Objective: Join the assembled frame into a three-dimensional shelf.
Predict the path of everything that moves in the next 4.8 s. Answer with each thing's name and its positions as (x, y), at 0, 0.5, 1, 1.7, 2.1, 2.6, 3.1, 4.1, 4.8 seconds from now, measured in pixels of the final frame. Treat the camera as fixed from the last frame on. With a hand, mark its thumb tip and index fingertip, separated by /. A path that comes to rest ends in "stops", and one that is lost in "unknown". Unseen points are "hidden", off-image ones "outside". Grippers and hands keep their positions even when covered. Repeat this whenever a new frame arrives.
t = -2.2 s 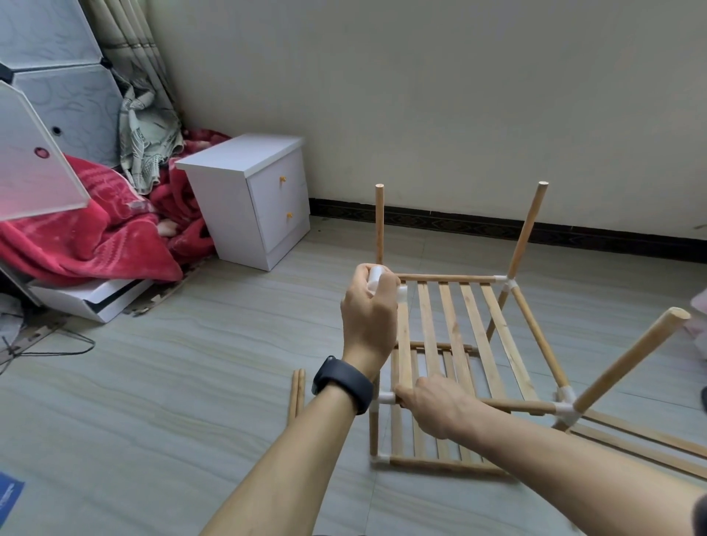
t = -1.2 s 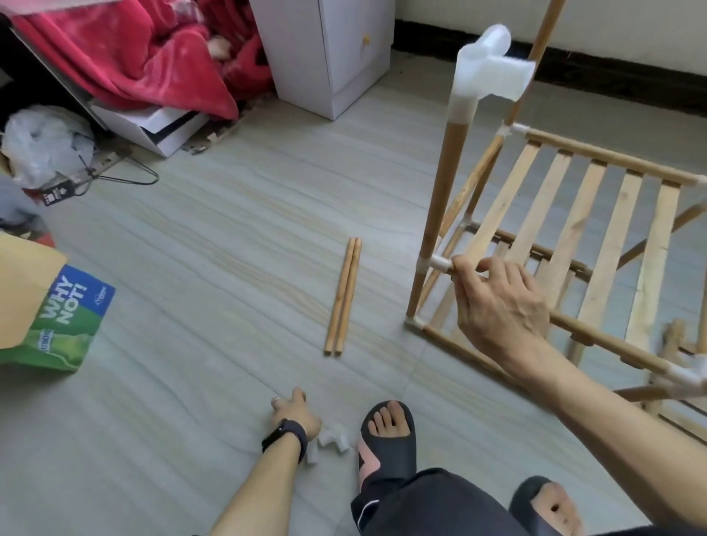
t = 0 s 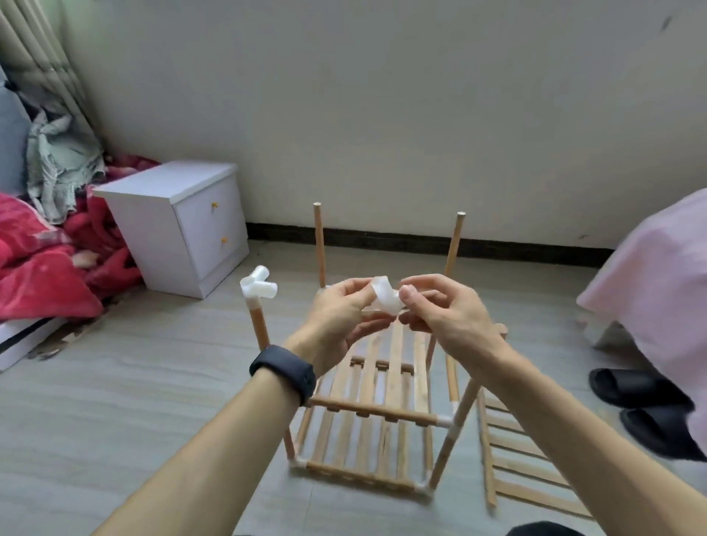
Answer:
white plastic corner connector: (386, 295) (431, 295) (429, 316) (490, 294) (498, 302) (506, 308) (515, 310) stops
left hand: (380, 283)/(386, 284) (409, 286)/(415, 283) (420, 295)/(436, 295) (459, 280)/(469, 301) (479, 272)/(495, 293) (475, 295)/(492, 291) (479, 295)/(498, 292) (498, 296)/(470, 327) (491, 297)/(469, 328)
right hand: (403, 288)/(399, 284) (442, 305)/(436, 299) (445, 324)/(435, 317) (509, 306)/(499, 287) (502, 322)/(498, 307) (499, 330)/(501, 318) (498, 331)/(501, 324) (494, 326)/(489, 315) (490, 334)/(488, 335)

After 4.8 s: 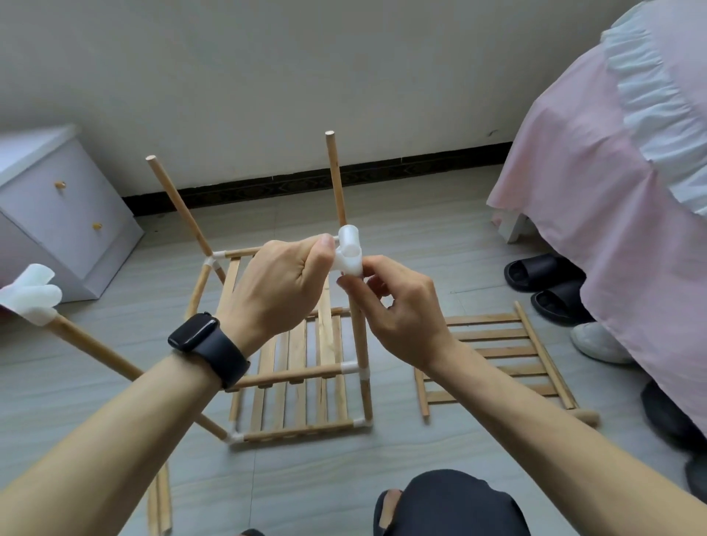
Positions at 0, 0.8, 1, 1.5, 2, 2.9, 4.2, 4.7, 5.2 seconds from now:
wooden slatted shelf frame: (287, 337) (285, 338) (288, 337) (272, 341) (268, 337) (257, 313) (243, 312) (235, 340) (277, 318)
white plastic corner connector: (31, 293) (31, 293) (31, 293) (50, 292) (67, 291) (250, 260) (323, 120) stops
white plastic corner connector: (348, 251) (368, 246) (374, 246) (352, 251) (376, 230) (153, 152) stops
left hand: (327, 236)/(312, 279) (338, 245)/(336, 291) (357, 242)/(350, 287) (80, 271)/(66, 256) (27, 285)/(64, 304) (200, 286)/(246, 299) (190, 302)/(188, 288) (47, 336)/(6, 290) (138, 280)/(152, 300)
right hand: (343, 278)/(347, 278) (352, 246)/(347, 270) (369, 239)/(357, 270) (347, 246)/(323, 288) (358, 223)/(349, 259) (332, 229)/(325, 244) (279, 281)/(286, 276) (323, 236)/(329, 288) (386, 229)/(378, 263)

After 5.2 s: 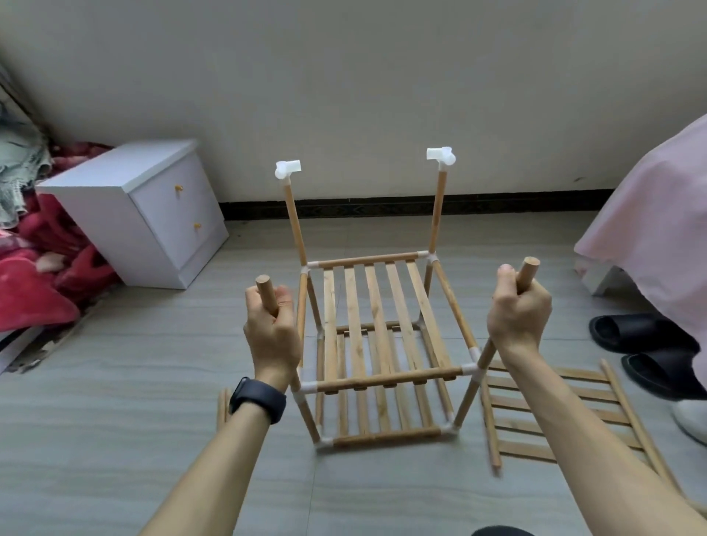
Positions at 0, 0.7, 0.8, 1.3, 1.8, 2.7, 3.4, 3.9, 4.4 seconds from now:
white plastic corner connector: hidden hidden hidden hidden outside (232, 314) (286, 257) (289, 267) (291, 271)
left hand: (279, 283)/(282, 302) (274, 286)/(282, 324) (274, 287)/(284, 325) (237, 374)/(219, 367) outside (189, 320)/(193, 299) (227, 262)/(237, 256) (228, 258)/(263, 271) (236, 267)/(264, 282)
right hand: (506, 267)/(495, 299) (485, 273)/(484, 298) (472, 305)/(489, 311) (315, 395)/(329, 358) (298, 393)/(299, 366) (288, 274)/(288, 287) (277, 266)/(279, 257) (274, 270)/(279, 261) (268, 277)/(272, 267)

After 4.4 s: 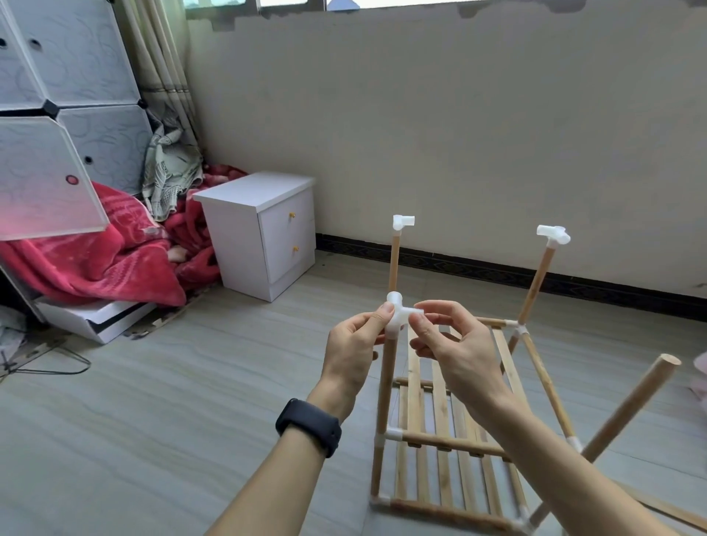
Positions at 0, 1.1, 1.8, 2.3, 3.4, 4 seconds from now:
white plastic corner connector: (398, 313) (393, 318) (395, 323) (394, 328) (396, 322) (396, 322)
left hand: (390, 302)/(402, 320) (382, 293)/(414, 318) (383, 304)/(396, 316) (384, 306)/(399, 319) (305, 438)/(303, 445) outside
right hand: (414, 318)/(415, 309) (405, 324)/(408, 316) (370, 375)/(370, 372) (369, 408)/(379, 385) (406, 449)/(406, 416) (407, 469)/(403, 411)

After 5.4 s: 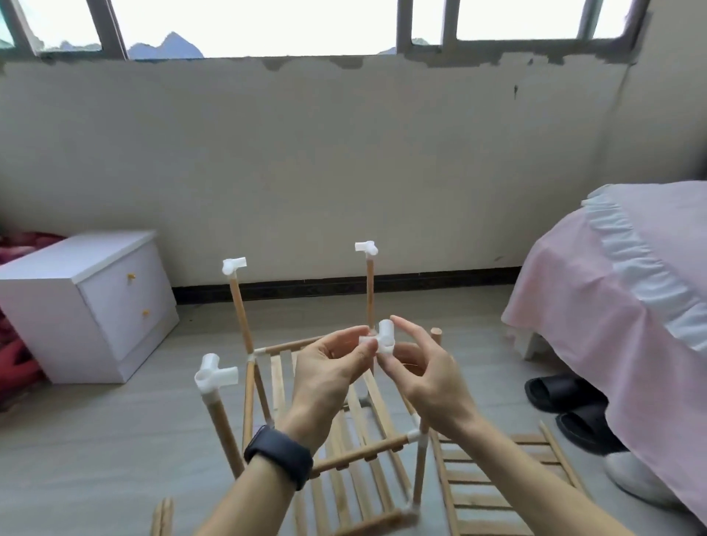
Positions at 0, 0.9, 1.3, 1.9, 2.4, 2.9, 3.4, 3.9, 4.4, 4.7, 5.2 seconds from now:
wooden slatted shelf frame: (331, 425) (343, 416) (335, 422) (355, 431) (350, 425) (334, 424) (313, 424) stops
white plastic corner connector: (214, 375) (214, 375) (214, 375) (214, 375) (214, 375) (204, 375) (193, 375) (203, 371) (207, 376) (211, 367) (202, 374)
white plastic corner connector: (381, 337) (446, 320) (419, 335) (424, 342) (419, 343) (411, 342) (413, 334) (415, 336) (419, 333) (418, 333) (423, 337)
left hand: (376, 343)/(369, 328) (426, 375)/(430, 364) (403, 380)/(409, 366) (407, 328)/(400, 364) (411, 330)/(397, 366) (224, 321)/(219, 319) (181, 357)/(199, 386) (185, 359)/(210, 376) (202, 361)/(215, 362) (198, 357)/(217, 359) (197, 357)/(218, 390)
right hand: (378, 357)/(387, 317) (444, 339)/(447, 326) (420, 354)/(424, 339) (423, 360)/(423, 345) (419, 368)/(423, 353) (422, 327)/(401, 357) (423, 324)/(408, 362) (423, 329)/(409, 356) (405, 322)/(407, 350) (406, 326)/(404, 350) (412, 328)/(408, 361)

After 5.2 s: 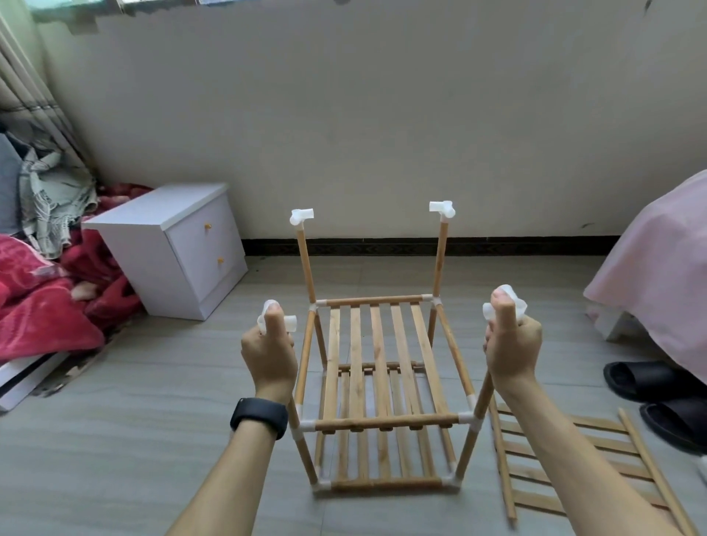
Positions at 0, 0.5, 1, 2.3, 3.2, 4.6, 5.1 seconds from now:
wooden slatted shelf frame: (378, 374) (376, 375) (377, 372) (377, 378) (399, 369) (394, 373) (390, 375)
white plastic corner connector: (300, 217) (300, 217) (300, 217) (300, 217) (300, 217) (299, 300) (304, 299)
white plastic corner connector: (276, 319) (270, 313) (510, 313) stops
white plastic corner connector: (504, 305) (456, 217) stops
round wooden rod: (235, 459) (235, 459) (235, 459) (221, 383) (262, 228) (436, 313) (422, 296)
left hand: (272, 303)/(291, 336) (263, 319)/(282, 329) (251, 494)/(230, 480) (233, 411)/(242, 416) (239, 297)/(237, 287) (290, 294)/(304, 309) (293, 295)/(305, 312)
right hand: (497, 293)/(487, 328) (462, 355)/(478, 366) (333, 437)/(342, 399) (440, 455)/(447, 411) (442, 439)/(448, 440) (425, 300)/(403, 316) (400, 286)/(387, 303)

